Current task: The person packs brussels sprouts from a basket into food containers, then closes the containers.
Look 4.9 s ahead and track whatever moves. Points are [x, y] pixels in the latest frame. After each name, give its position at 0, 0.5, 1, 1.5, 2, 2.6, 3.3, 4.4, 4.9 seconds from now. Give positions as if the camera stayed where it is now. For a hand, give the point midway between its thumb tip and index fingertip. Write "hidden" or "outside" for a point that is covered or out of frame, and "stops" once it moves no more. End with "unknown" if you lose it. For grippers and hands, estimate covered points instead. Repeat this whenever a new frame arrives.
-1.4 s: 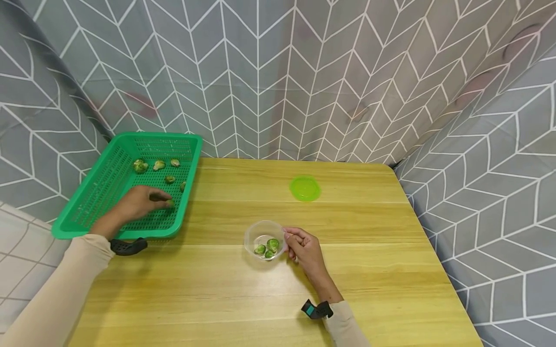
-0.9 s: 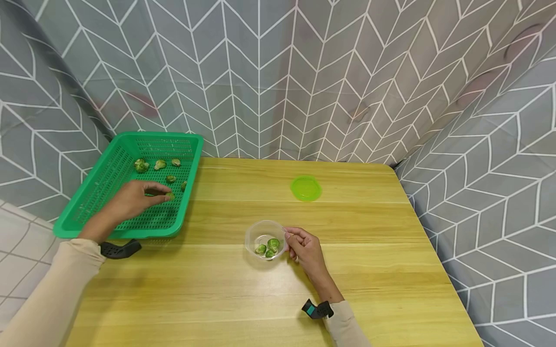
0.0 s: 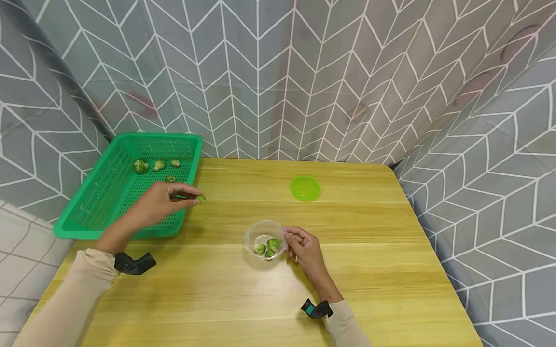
small green brussels sprout: [200, 199] [229, 217] [249, 227] [264, 238] [271, 247] stops
left hand: [197, 200] [226, 217] [246, 229] [263, 241] [272, 250] [273, 254] [267, 241] [208, 185] [180, 174]

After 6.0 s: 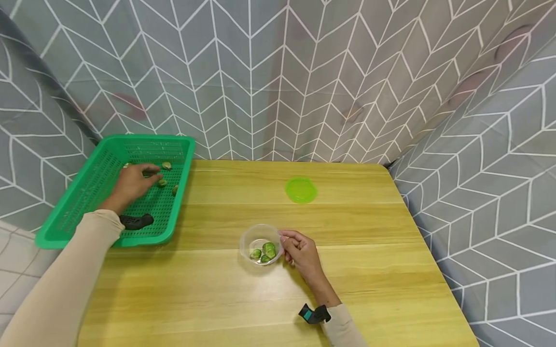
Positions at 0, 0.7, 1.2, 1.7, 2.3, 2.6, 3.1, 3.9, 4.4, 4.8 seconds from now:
small pale brussels sprout: [162, 182] [164, 181] [163, 182] [164, 180] [163, 180] [163, 181] [169, 183] [208, 205] [238, 223] [257, 237]
left hand: [156, 173] [160, 181] [160, 182] [161, 180] [159, 179] [158, 182] [164, 184] [206, 208] [237, 226] [256, 241]

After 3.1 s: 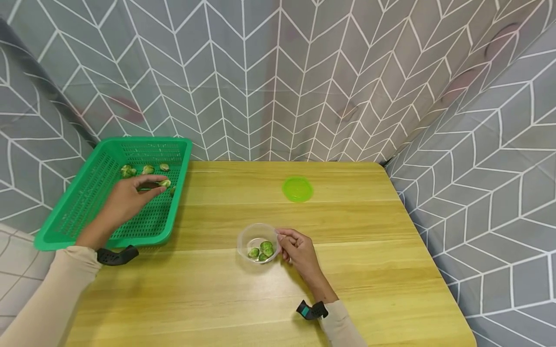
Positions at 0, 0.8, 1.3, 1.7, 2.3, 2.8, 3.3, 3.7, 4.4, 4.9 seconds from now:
small pale brussels sprout: [166, 183] [205, 204] [235, 222] [254, 235] [263, 248] [260, 252] stops
left hand: [161, 185] [203, 207] [234, 225] [253, 239] [262, 254] [263, 257] [261, 251] [254, 238] [227, 209] [196, 185]

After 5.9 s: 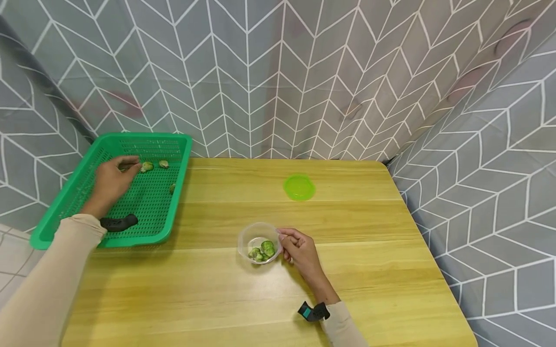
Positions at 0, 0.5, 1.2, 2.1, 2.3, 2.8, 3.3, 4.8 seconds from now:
large green brussels sprout: [125, 168] [125, 168] [130, 167] [131, 168] [130, 167] [130, 166] [144, 166] [202, 204]
left hand: [134, 161] [126, 162] [125, 167] [124, 168] [124, 167] [125, 166] [138, 167] [197, 202]

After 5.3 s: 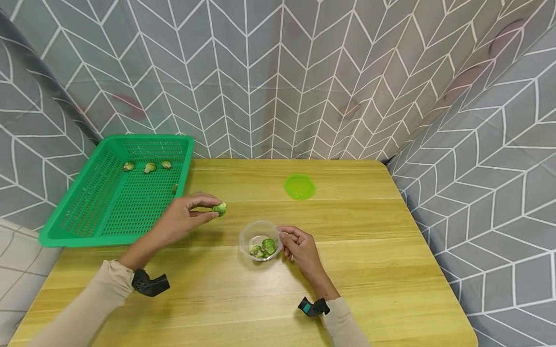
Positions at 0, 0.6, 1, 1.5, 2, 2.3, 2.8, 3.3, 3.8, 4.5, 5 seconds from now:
large green brussels sprout: [220, 208] [235, 218] [242, 222] [251, 227] [259, 232] [263, 236] [268, 239] [262, 238] stops
left hand: [216, 211] [232, 220] [240, 224] [249, 231] [257, 235] [261, 239] [267, 242] [267, 240] [260, 234] [244, 219] [223, 206]

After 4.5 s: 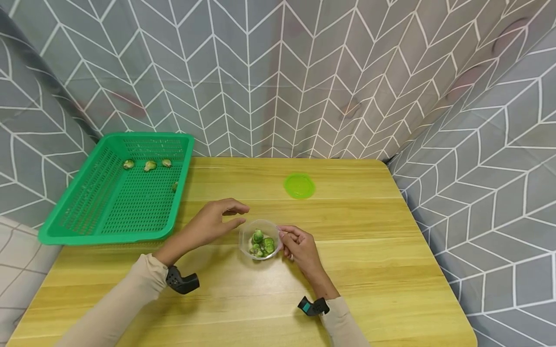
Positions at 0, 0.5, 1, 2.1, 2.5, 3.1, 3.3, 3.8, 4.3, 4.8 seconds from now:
left hand: [244, 218] [223, 205] [191, 189] [165, 166] [168, 170] [174, 181] [174, 183] [173, 185] [173, 184] [168, 183]

